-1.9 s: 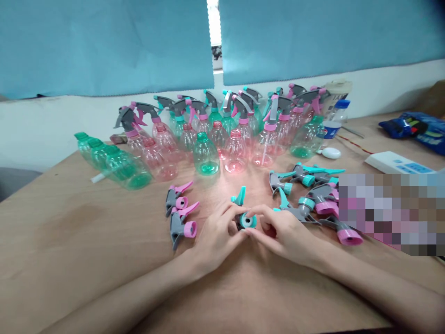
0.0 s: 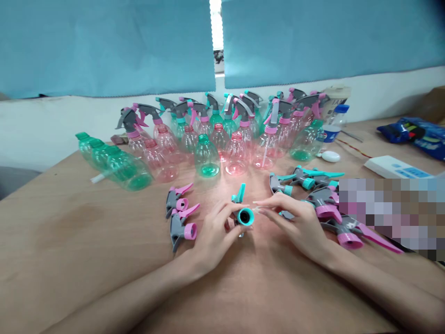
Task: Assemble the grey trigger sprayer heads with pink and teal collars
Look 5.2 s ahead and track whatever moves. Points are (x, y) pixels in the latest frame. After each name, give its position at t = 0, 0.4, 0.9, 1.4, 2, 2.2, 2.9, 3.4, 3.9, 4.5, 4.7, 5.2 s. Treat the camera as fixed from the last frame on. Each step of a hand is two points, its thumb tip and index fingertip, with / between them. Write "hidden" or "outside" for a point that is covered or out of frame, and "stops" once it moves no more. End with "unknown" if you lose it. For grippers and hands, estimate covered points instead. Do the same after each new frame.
grey sprayer head with teal collar: (241, 213) (246, 220) (246, 222) (247, 220) (245, 221) (245, 222) (242, 219) (239, 217) (242, 218) (242, 220) (229, 233) (144, 241)
small white washer: (257, 210) (252, 222) (252, 223) (253, 224) (251, 225) (251, 226) (249, 222) (247, 220) (249, 221) (249, 225) (234, 240) (146, 249)
left hand: (247, 226)/(250, 213) (249, 231)/(256, 219) (251, 233)/(255, 223) (252, 233)/(257, 219) (251, 234)/(257, 219) (250, 235)/(256, 221) (250, 232)/(254, 216) (247, 226)/(252, 212) (246, 228)/(253, 212) (251, 232)/(252, 214) (237, 247)/(236, 237) (145, 258)/(150, 243)
right hand: (262, 212)/(257, 210) (257, 219)/(248, 219) (254, 223)/(245, 225) (264, 216)/(260, 214) (262, 228)/(255, 223) (262, 230)/(254, 224) (256, 223)/(252, 220) (249, 247)/(249, 228) (252, 243)/(252, 229) (262, 219)/(259, 210) (261, 220)/(258, 213) (247, 234)/(248, 231)

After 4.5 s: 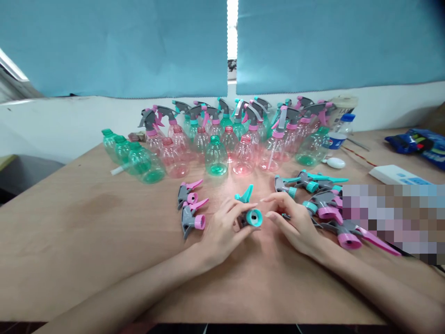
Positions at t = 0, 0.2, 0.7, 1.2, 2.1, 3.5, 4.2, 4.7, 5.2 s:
grey sprayer head with teal collar: (248, 214) (236, 223) (159, 226) (166, 229) (168, 217) stops
grey sprayer head with teal collar: (308, 211) (308, 211) (308, 211) (302, 211) (291, 211) (253, 211) (250, 207) (246, 206) (248, 209)
small white washer: (254, 218) (241, 228) (162, 231) hidden hidden hidden hidden hidden hidden
left hand: (256, 225)/(257, 209) (243, 234)/(243, 225) (161, 239)/(166, 226) (183, 226)/(188, 216) (285, 214)/(287, 209) (252, 224)/(259, 211) (255, 214)/(259, 205) (251, 212)/(255, 205) (255, 213)/(258, 205)
right hand: (267, 212)/(264, 205) (266, 214)/(264, 207) (252, 226)/(253, 224) (256, 209)/(255, 206) (306, 196)/(304, 194) (262, 220)/(258, 208) (270, 207)/(271, 204) (261, 222)/(255, 204) (262, 221)/(256, 205)

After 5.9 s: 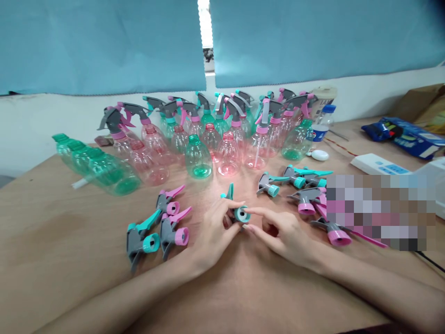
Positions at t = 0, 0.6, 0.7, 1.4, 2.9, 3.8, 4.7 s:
grey sprayer head with teal collar: (237, 212) (236, 214) (236, 214) (234, 214) (234, 212) (239, 216) (245, 220)
left hand: (240, 222)/(245, 211) (243, 221)/(244, 214) (243, 221)/(244, 214) (238, 220)/(238, 216) (238, 219)/(240, 213) (243, 225)/(244, 217) (245, 232)/(255, 224)
right hand: (252, 228)/(244, 212) (246, 236)/(243, 212) (246, 237)/(242, 212) (247, 232)/(239, 212) (247, 233)/(240, 211) (247, 231)/(244, 215) (253, 223)/(255, 227)

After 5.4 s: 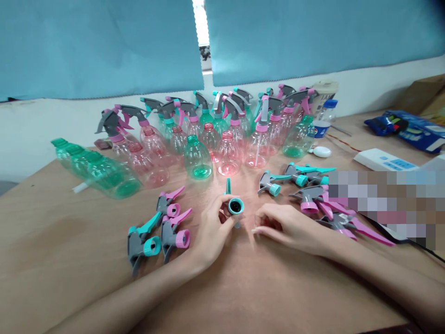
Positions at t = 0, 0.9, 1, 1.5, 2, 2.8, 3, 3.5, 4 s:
grey sprayer head with teal collar: (232, 205) (244, 216) (245, 217) (246, 217) (245, 219) (246, 220) (247, 221) (248, 221) (250, 223)
small white washer: hidden (254, 217) (252, 219) (251, 220) (251, 222) (252, 224) (251, 225) (253, 226) (254, 227)
left hand: (240, 213)/(239, 205) (245, 227)/(254, 217) (246, 228)/(255, 220) (250, 229)/(256, 218) (251, 230)/(256, 215) (249, 229)/(257, 216) (249, 229)/(257, 216) (247, 227)/(258, 220) (253, 229)/(259, 218)
right hand: (256, 231)/(260, 230) (261, 217)/(250, 214) (260, 220)/(249, 217) (262, 221)/(254, 216) (262, 227)/(253, 221) (263, 229)/(259, 227) (260, 229)/(259, 228) (259, 229)/(258, 229) (256, 219)/(270, 224)

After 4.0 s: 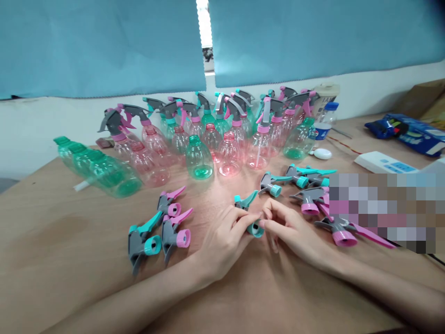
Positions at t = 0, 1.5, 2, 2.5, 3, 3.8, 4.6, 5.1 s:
grey sprayer head with teal collar: (250, 224) (240, 228) (146, 224) (152, 228) (147, 221) stops
grey sprayer head with teal collar: (268, 185) (268, 185) (268, 185) (268, 185) (268, 185) (250, 198) (246, 216) (247, 213)
grey sprayer head with teal collar: (295, 175) (295, 175) (295, 175) (295, 175) (295, 175) (287, 180) (270, 197) (263, 209)
grey sprayer head with teal collar: (315, 179) (315, 179) (315, 179) (315, 179) (315, 179) (315, 179) (287, 181) (287, 185)
small white washer: (255, 227) (246, 231) (147, 226) hidden hidden hidden hidden hidden
left hand: (254, 230)/(260, 218) (246, 240)/(247, 224) (148, 235)/(150, 215) (159, 237)/(165, 218) (249, 201)/(259, 196) (254, 208)/(261, 197) (255, 225)/(258, 213) (256, 224)/(255, 209)
right hand: (257, 220)/(271, 224) (262, 223)/(265, 212) (255, 230)/(255, 230) (275, 230)/(270, 223) (306, 219)/(304, 191) (282, 187)/(272, 183) (271, 211)/(264, 183) (258, 225)/(248, 199)

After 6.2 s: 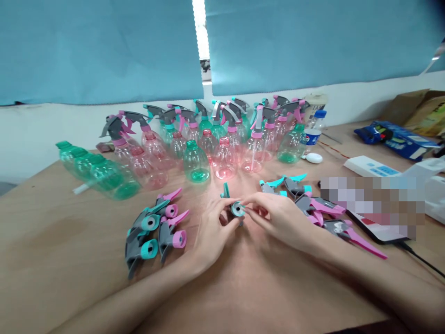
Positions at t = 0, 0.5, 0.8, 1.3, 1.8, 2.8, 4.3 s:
grey sprayer head with teal collar: (232, 209) (232, 209) (234, 209) (235, 210) (237, 210) (240, 212) (241, 211)
left hand: (240, 218)/(242, 204) (239, 218)/(240, 205) (240, 218)/(244, 206) (240, 219)/(244, 206) (241, 220)/(247, 207) stops
right hand: (249, 209)/(243, 208) (244, 220)/(238, 209) (246, 219)/(239, 210) (245, 223)/(240, 213) (246, 224)/(243, 215) (244, 234)/(241, 213) (247, 220)/(258, 223)

